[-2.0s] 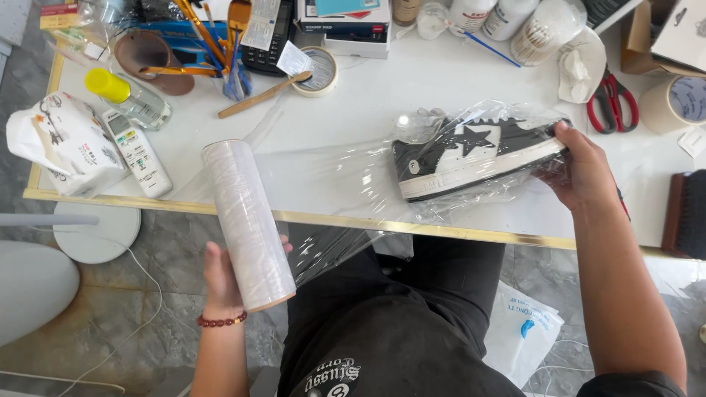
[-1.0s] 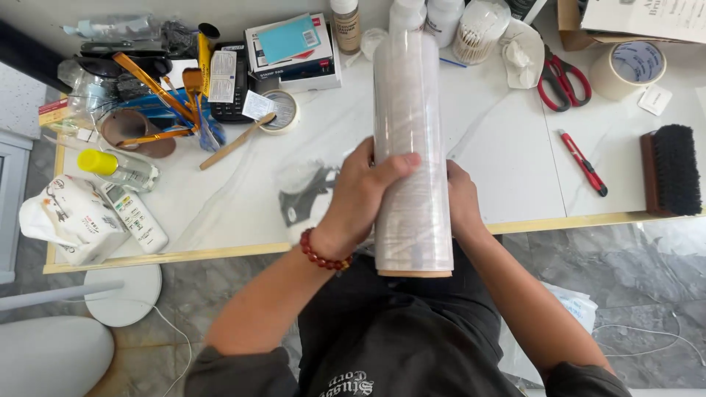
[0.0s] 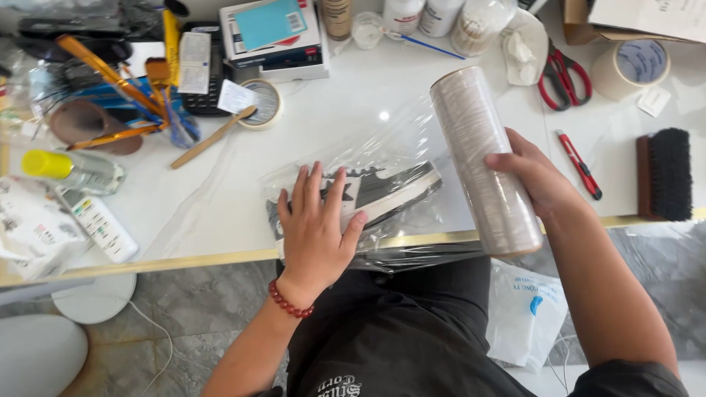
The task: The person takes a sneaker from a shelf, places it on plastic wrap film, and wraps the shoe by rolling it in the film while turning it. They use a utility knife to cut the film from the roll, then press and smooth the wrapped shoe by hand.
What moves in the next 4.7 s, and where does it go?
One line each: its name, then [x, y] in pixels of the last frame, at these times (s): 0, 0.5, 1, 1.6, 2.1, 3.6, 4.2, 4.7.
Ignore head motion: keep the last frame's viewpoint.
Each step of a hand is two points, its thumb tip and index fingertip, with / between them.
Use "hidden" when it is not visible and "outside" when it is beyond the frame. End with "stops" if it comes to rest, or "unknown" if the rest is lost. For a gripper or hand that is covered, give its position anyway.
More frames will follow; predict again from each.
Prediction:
black and white star sneaker: [355, 201] [354, 197] [351, 193] [339, 193] stops
roll of clear plastic wrap: [485, 161] [488, 140] [488, 147] [524, 132] [517, 133] [504, 140] stops
red utility knife: [579, 165] [579, 165] [579, 165] [579, 165] [579, 165] [609, 137] [456, 108] [449, 107]
left hand: [364, 213]/[342, 171] [367, 212]/[347, 172] [444, 200]/[442, 150] [442, 201]/[440, 155] [462, 193]/[461, 147] [467, 191]/[472, 152] [471, 201]/[464, 140] [469, 198]/[458, 145]
right hand: [490, 154]/[475, 132] [470, 157]/[511, 95] [481, 161]/[512, 109] [511, 158]/[557, 100] [521, 152]/[548, 108] [602, 155]/[608, 142] [466, 133]/[468, 122] [461, 134]/[463, 116]

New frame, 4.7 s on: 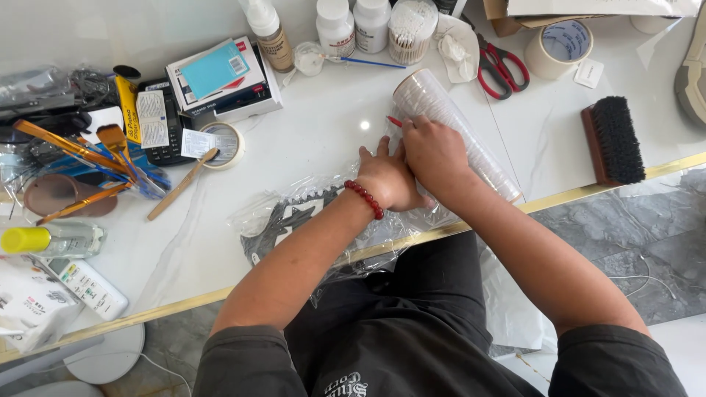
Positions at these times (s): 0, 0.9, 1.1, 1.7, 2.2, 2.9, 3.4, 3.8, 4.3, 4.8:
black and white star sneaker: [298, 218] [298, 218] [298, 218] [298, 218] [298, 218] [298, 218] [298, 218] [298, 218] [334, 227] [329, 226]
roll of clear plastic wrap: [457, 141] [457, 141] [457, 141] [457, 141] [457, 141] [507, 126] [642, 76] [574, 98] stops
red utility knife: [397, 122] [401, 139] [402, 141] [461, 209] [506, 254] [550, 115] outside [626, 132] [501, 147] [501, 147]
left hand: [431, 207]/[414, 157] [419, 201]/[402, 166] [419, 202]/[402, 170] [416, 197]/[398, 163] [414, 198]/[397, 161] [409, 201]/[393, 161] [420, 207]/[413, 151] [295, 230]/[280, 187] [248, 284]/[248, 267] [267, 269]/[279, 256]
right hand: [413, 146]/[412, 129] [420, 179]/[421, 146] [421, 186]/[421, 148] [480, 238]/[474, 213] [522, 276]/[513, 248] [498, 133]/[523, 135] [604, 98]/[652, 115] [561, 136]/[592, 130] [458, 187]/[470, 166] [384, 211]/[383, 180]

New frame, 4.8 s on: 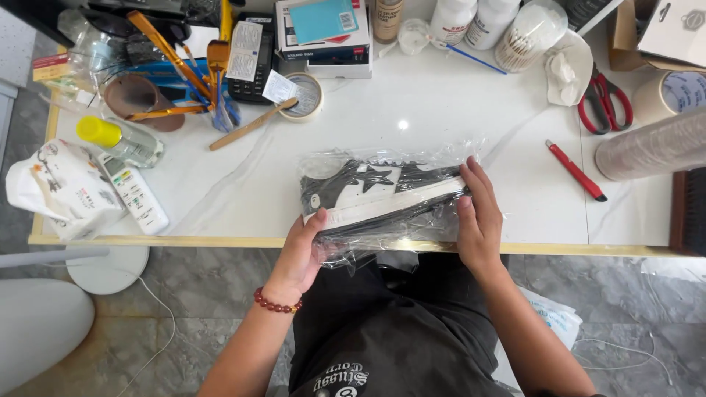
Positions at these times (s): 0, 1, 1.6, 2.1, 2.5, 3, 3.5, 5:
black and white star sneaker: [383, 196] [393, 209] [350, 130] [372, 139] [358, 139] [352, 124] [386, 115] [380, 167]
left hand: [326, 214]/[332, 207] [315, 267]/[308, 194] [314, 219]/[319, 180] [342, 235]/[333, 194] [297, 229]/[321, 191] [304, 237]/[336, 205] [321, 212]/[357, 185] [363, 262]/[352, 220]
right hand: [461, 193]/[466, 164] [528, 201]/[516, 150] [514, 214]/[507, 159] [449, 184]/[463, 127] [491, 135]/[538, 76] [459, 137]/[459, 100] [372, 222]/[383, 207] [537, 133]/[510, 85]

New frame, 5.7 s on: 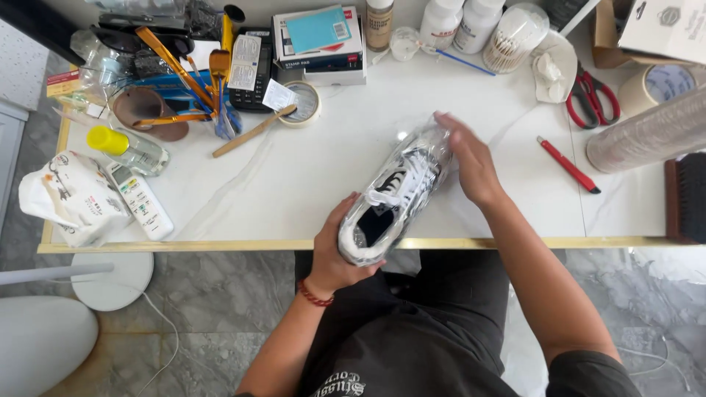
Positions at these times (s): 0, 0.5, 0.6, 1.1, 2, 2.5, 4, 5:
black and white star sneaker: [397, 193] [397, 190] [392, 187] [394, 170] [402, 159] [398, 166] [402, 177] [414, 177]
roll of clear plastic wrap: [653, 132] [653, 132] [653, 132] [653, 132] [653, 132] [653, 132] [653, 132] [700, 148]
left hand: [382, 259]/[346, 197] [375, 253]/[357, 180] [367, 236]/[354, 172] [358, 206]/[368, 154] [367, 173]/[367, 152] [390, 178]/[374, 145] [357, 185]/[362, 172] [552, 165]/[534, 105]
right hand: [463, 129]/[445, 117] [438, 161]/[438, 149] [437, 162]/[439, 148] [440, 175]/[416, 125] [418, 177]/[408, 137] [402, 184]/[395, 145] [428, 213]/[425, 188] [705, 190]/[669, 108]

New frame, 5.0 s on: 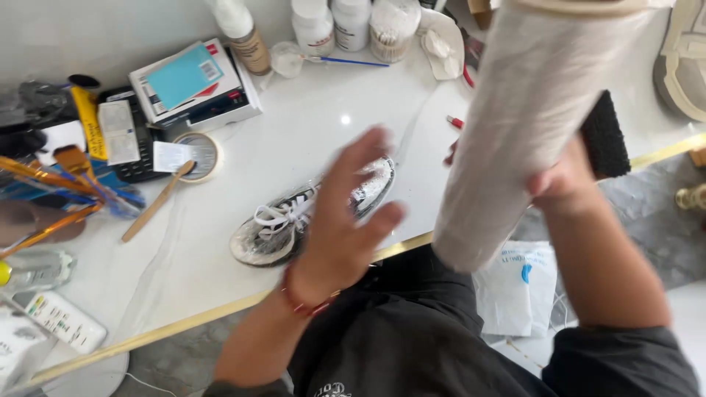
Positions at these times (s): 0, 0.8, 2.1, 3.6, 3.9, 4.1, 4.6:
roll of clear plastic wrap: [529, 127] [444, 184] [364, 174] [353, 140] [392, 112] [421, 112] [434, 106]
left hand: [385, 204]/[360, 137] [400, 235]/[393, 217] [329, 273]/[338, 253] unknown
right hand: [530, 183]/[495, 94] [444, 209]/[424, 158] [343, 206]/[359, 137] [401, 133]/[304, 147] [448, 113]/[366, 95] [450, 137]/[417, 66] [429, 141]/[435, 55]

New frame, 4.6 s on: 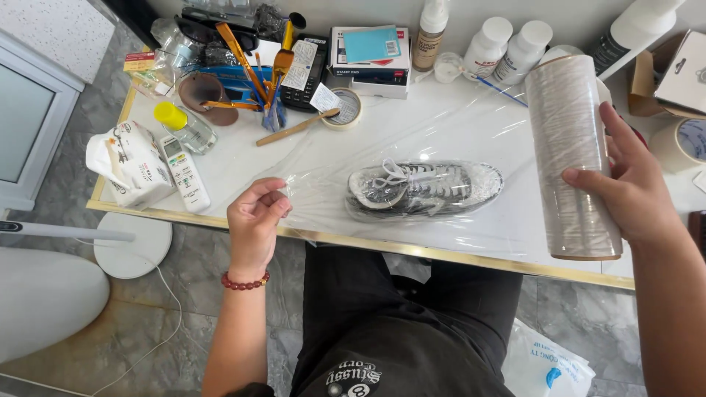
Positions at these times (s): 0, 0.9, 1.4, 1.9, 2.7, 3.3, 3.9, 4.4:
black and white star sneaker: [425, 187] [425, 187] [425, 187] [425, 187] [425, 181] [463, 194] [409, 129] [418, 99]
roll of clear plastic wrap: [572, 158] [563, 165] [559, 176] [569, 180] [560, 176] [529, 204] [508, 205] [385, 199]
left hand: [286, 200]/[282, 184] [342, 208]/[339, 190] [354, 166]/[357, 165] [338, 161]/[334, 139] [394, 223]/[372, 160] [409, 235]/[379, 158] [323, 198]/[291, 135] [347, 170]/[321, 123]
right hand: [569, 176]/[606, 110] [558, 176]/[588, 124] [555, 184]/[582, 138] [561, 190]/[594, 143] [546, 191]/[584, 135] [532, 224]/[546, 156] [550, 157]/[496, 138] [405, 170]/[411, 151]

